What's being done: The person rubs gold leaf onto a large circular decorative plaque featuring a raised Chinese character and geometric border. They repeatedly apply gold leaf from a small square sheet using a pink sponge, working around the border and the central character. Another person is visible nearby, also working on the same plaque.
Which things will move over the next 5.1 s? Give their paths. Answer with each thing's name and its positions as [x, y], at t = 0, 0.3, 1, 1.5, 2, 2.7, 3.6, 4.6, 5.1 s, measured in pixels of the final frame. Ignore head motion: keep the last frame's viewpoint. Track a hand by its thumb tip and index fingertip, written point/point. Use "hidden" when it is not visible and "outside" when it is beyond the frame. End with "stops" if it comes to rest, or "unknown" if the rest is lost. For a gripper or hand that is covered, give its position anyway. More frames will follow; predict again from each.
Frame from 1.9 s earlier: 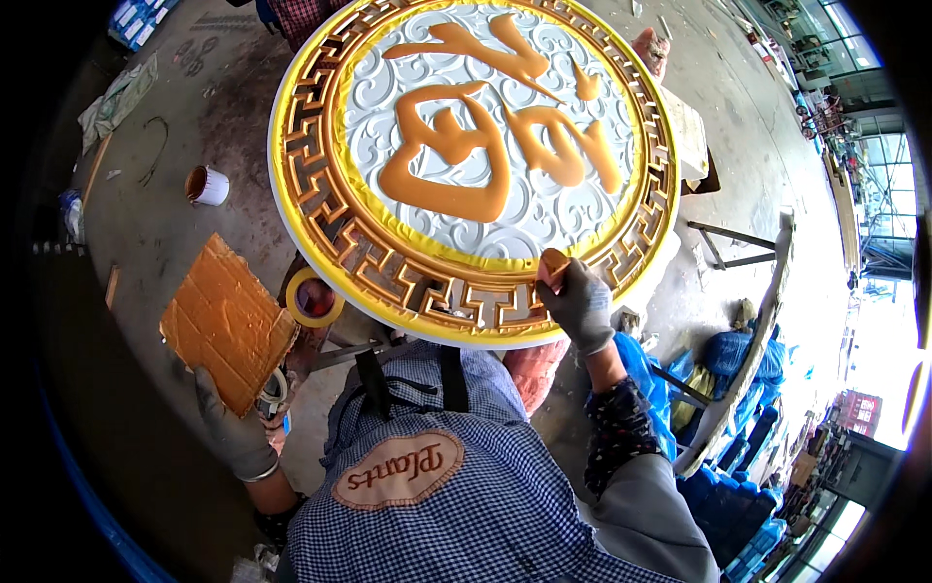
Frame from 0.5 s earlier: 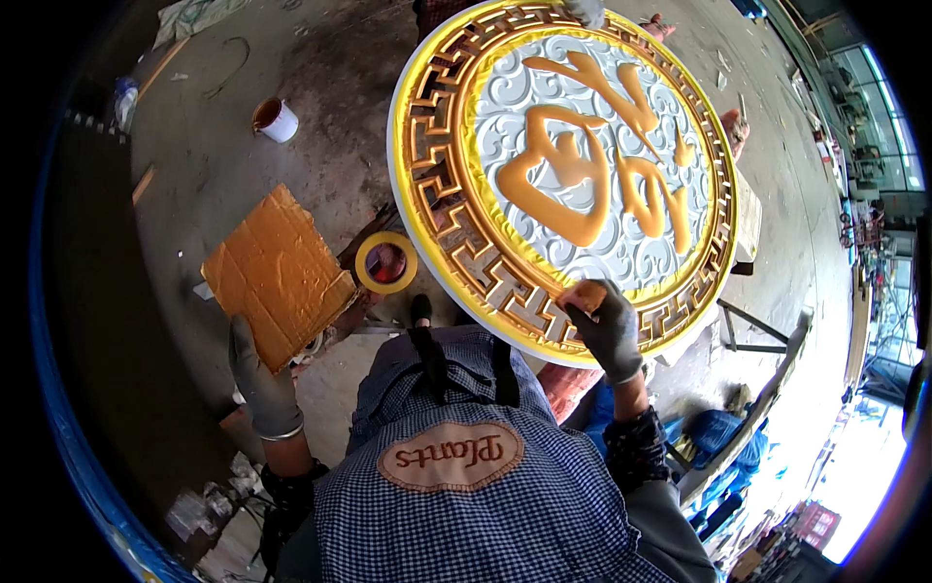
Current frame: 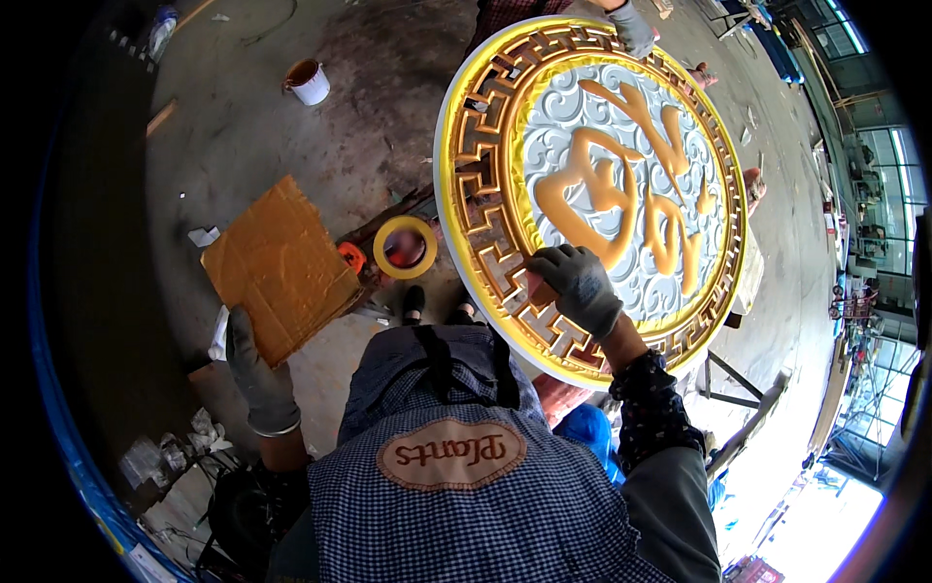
gold-coated square cardboard sheet: [281, 270] [280, 275] [368, 274] [411, 271] [367, 273] [339, 281] [327, 290] [317, 292] [318, 294]
pink sponge with gold tip: [540, 284] [563, 319] [526, 305] [439, 277] [575, 273] [562, 313] [549, 269] [517, 217] [483, 258]
left hand: [247, 319]/[247, 294] [241, 328]/[244, 303] [324, 318]/[322, 295] [361, 295]/[380, 288] [314, 301]/[335, 285] [307, 323]/[304, 302] [307, 348]/[289, 320] stops
right hand: [550, 286]/[535, 269] [571, 312]/[556, 300] [518, 315]/[514, 283] [435, 296]/[433, 265] [569, 289]/[563, 262] [567, 307]/[556, 297] [547, 271]/[542, 255] [515, 221]/[514, 212] [499, 253]/[494, 241]

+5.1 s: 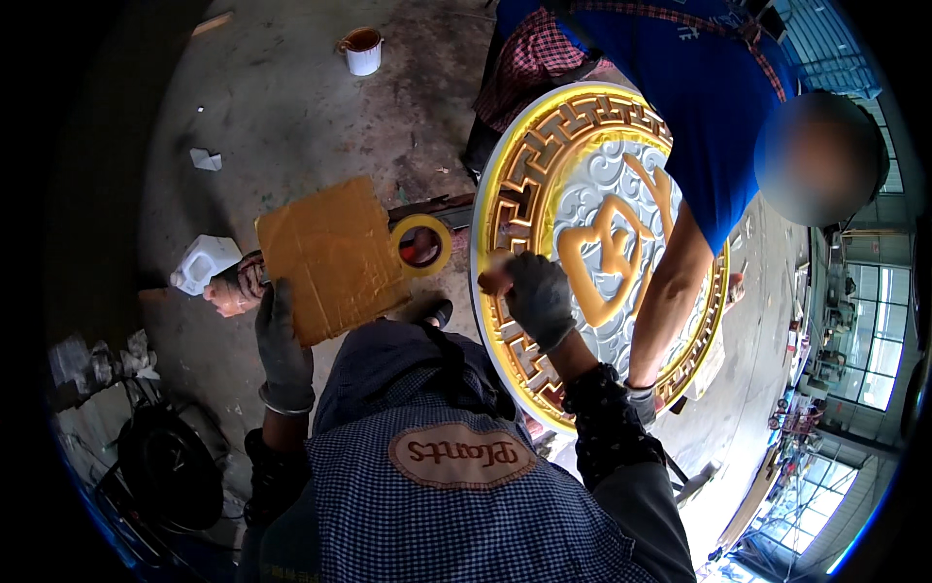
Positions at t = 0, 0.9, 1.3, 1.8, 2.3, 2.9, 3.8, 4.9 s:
gold-coated square cardboard sheet: [332, 259] [330, 267] [329, 266] [329, 264] [326, 268] [316, 269] [319, 227] [404, 188]
pink sponge with gold tip: [495, 280] [521, 265] [518, 285] [508, 256] [519, 261] [505, 233] [518, 236] [517, 236]
left hand: [294, 307]/[287, 274] [280, 304]/[291, 284] [276, 305]/[292, 284] [287, 309]/[289, 284] [282, 310]/[286, 287] [276, 311]/[279, 288] [276, 285]/[271, 245] [346, 182]/[358, 193]
right hand: [511, 280]/[511, 268] [511, 267]/[511, 256] [517, 284]/[512, 265] [512, 255]/[508, 240] [515, 254]/[519, 243] [503, 246]/[502, 224] [517, 249]/[523, 229] [493, 240]/[515, 224]

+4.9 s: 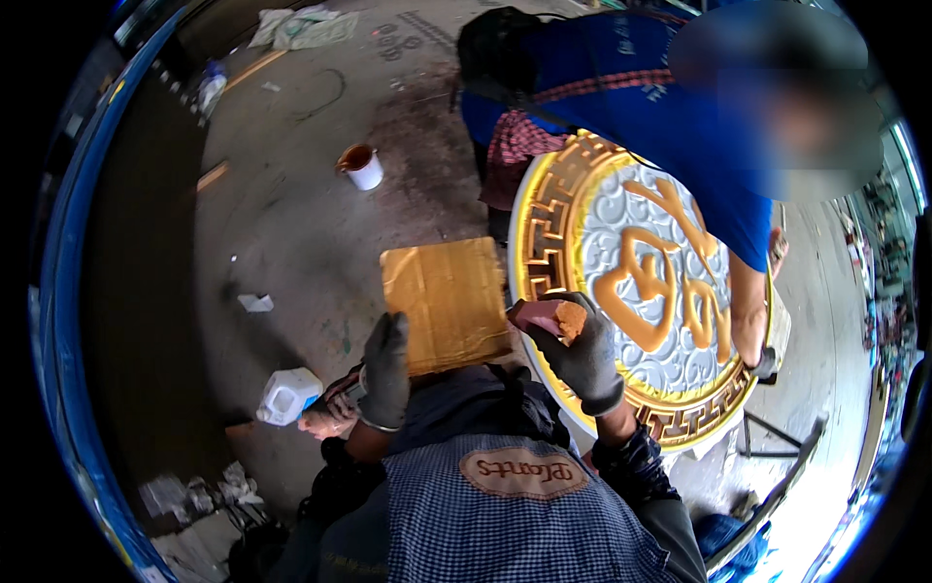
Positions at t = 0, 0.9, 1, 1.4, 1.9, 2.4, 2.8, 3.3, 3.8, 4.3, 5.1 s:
gold-coated square cardboard sheet: [446, 305] [411, 307] [404, 308] [392, 316] stops
pink sponge with gold tip: [548, 316] [566, 239] [563, 230] [550, 203] [563, 196] [581, 188] [542, 220] [562, 200] [566, 192] [565, 194] [536, 192]
left hand: [398, 317]/[410, 319] [374, 329]/[382, 331] [368, 329]/[380, 334] [360, 339]/[366, 340] [354, 342]/[364, 346] [350, 343]/[365, 346] [352, 343]/[362, 341] [349, 346]/[362, 346] [347, 344]/[359, 342] stops
right hand: [530, 327]/[543, 306] [554, 252]/[557, 235] [556, 237]/[560, 220] [548, 211]/[549, 198] [558, 211]/[565, 197] [571, 206]/[573, 186] [546, 217]/[545, 205] [564, 208]/[562, 198] [565, 203]/[560, 193] [567, 195]/[566, 188] [544, 202]/[545, 191]

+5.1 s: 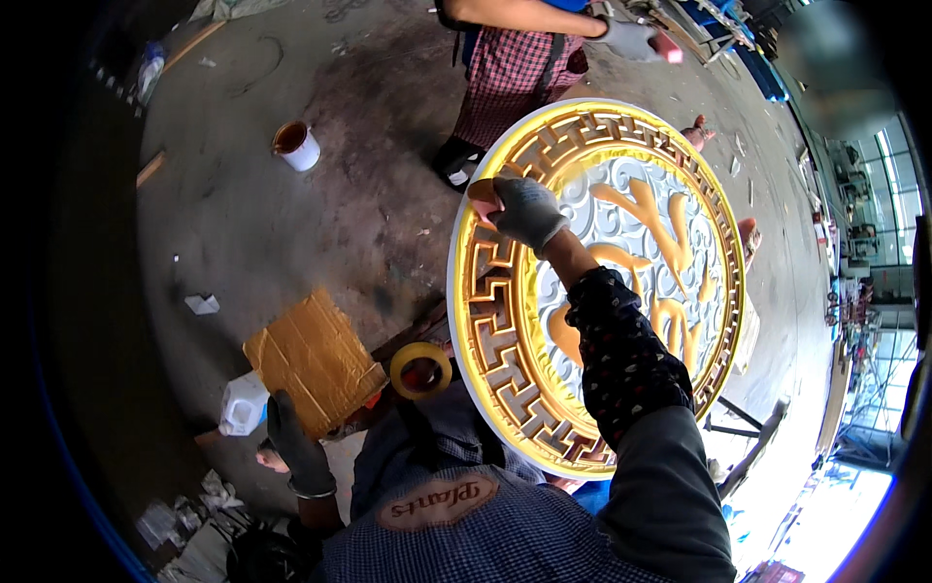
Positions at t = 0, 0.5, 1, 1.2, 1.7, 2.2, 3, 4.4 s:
gold-coated square cardboard sheet: [315, 363] [312, 359] [308, 361] [308, 358] [301, 362] [301, 359] [325, 329] [503, 378]
pink sponge with gold tip: [485, 198] [556, 170] [522, 149] [513, 146] [527, 137] [536, 165] [513, 353] [614, 449]
left hand: [278, 399]/[290, 385] [279, 394]/[285, 379] [273, 393]/[282, 380] [274, 392]/[282, 382] [268, 395]/[276, 383] [267, 393]/[277, 381] [299, 381]/[282, 345] [455, 408]/[456, 385]
right hand: [493, 212]/[495, 197] [542, 178]/[551, 162] [523, 157]/[528, 145] [525, 155]/[529, 143] [528, 151]/[539, 141] [531, 166]/[536, 158] [493, 368]/[518, 343] [595, 464]/[606, 441]

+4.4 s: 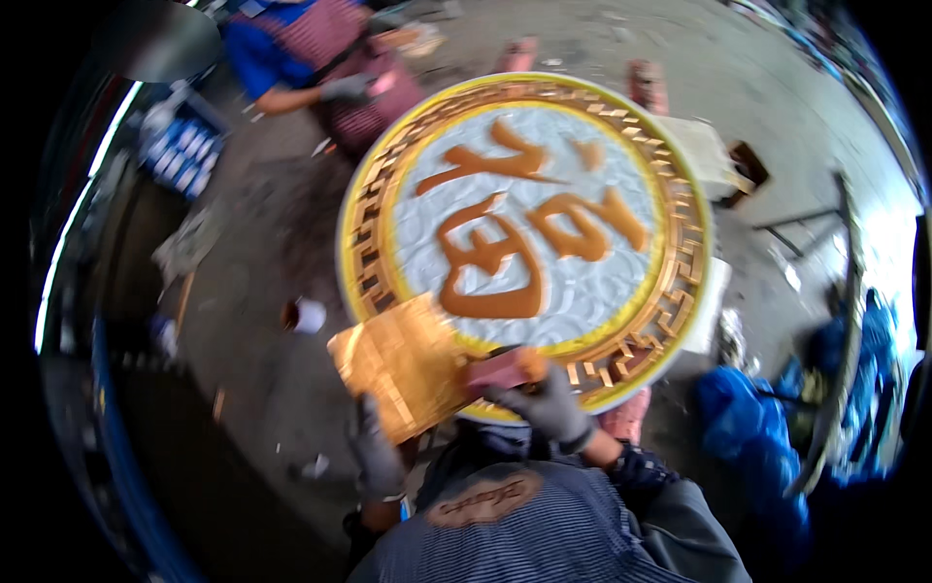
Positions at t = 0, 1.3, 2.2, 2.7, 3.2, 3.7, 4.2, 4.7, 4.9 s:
gold-coated square cardboard sheet: [405, 366] [414, 363] [409, 348] [408, 347] [411, 351] [402, 364] [403, 365] [407, 362] [399, 365]
pink sponge with gold tip: [504, 370] [638, 327] [696, 241] [699, 221] [660, 140] [657, 127] [648, 126] [644, 132] [651, 136]
left hand: [365, 400]/[376, 388] [375, 393]/[379, 377] [389, 385]/[370, 366] [372, 371]/[380, 365] [378, 370]/[363, 362] [390, 402]/[366, 385] [411, 408]/[365, 384] [376, 382]/[362, 372] [385, 398]/[358, 383]
right hand: [485, 393]/[487, 367] [618, 342]/[627, 321] [695, 241]/[697, 227] [700, 219]/[701, 212] [657, 146]/[657, 134] [660, 132]/[660, 127] [650, 132]/[649, 123] [656, 143]/[649, 133] [649, 144]/[648, 135]

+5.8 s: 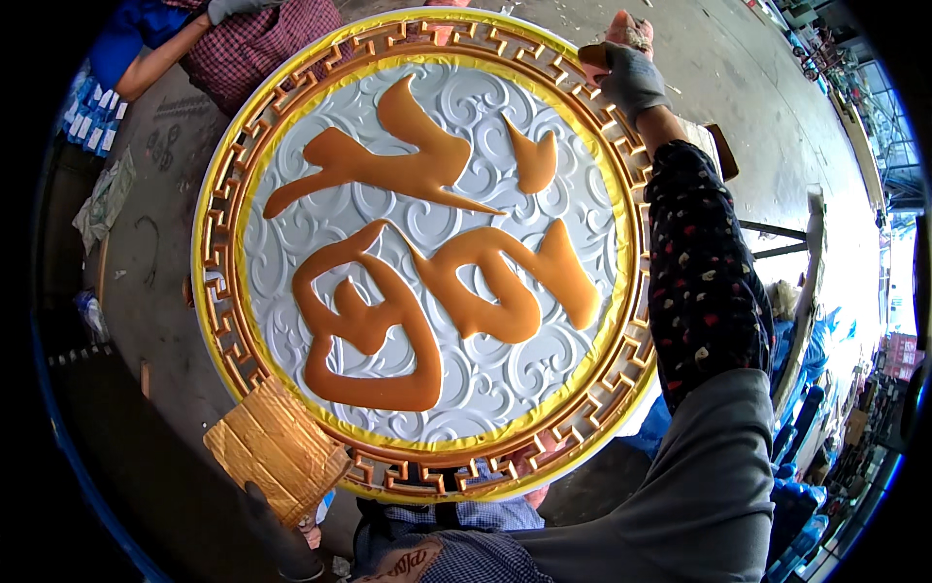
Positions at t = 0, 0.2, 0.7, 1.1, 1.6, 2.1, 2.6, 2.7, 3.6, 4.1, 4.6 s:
gold-coated square cardboard sheet: [275, 450] [274, 453] [271, 454] [266, 463] [260, 454] [255, 463] [213, 487] [213, 492] [226, 488] [227, 498] [231, 503]
pink sponge with gold tip: [594, 58] [573, 75] [584, 75] [627, 77] [655, 139] [677, 177] [628, 464] [593, 486] [485, 529] [467, 510] [400, 465]
left hand: [247, 491]/[256, 477] [249, 497]/[249, 480] [248, 497]/[248, 481] [262, 504]/[243, 493] [286, 505]/[238, 497] [267, 511]/[233, 490] [205, 524]/[209, 495] [205, 527]/[208, 498] [249, 520]/[224, 511] [246, 529]/[223, 519] [244, 538]/[228, 524]
right hand: [596, 74]/[584, 54] [580, 84]/[569, 69] [588, 88]/[579, 73] [638, 102]/[628, 80] [646, 158]/[647, 135] [662, 184]/[667, 167] [612, 465]/[609, 463] [578, 488]/[577, 482] [470, 535]/[479, 517] [453, 517]/[460, 504] [393, 477]/[403, 461]

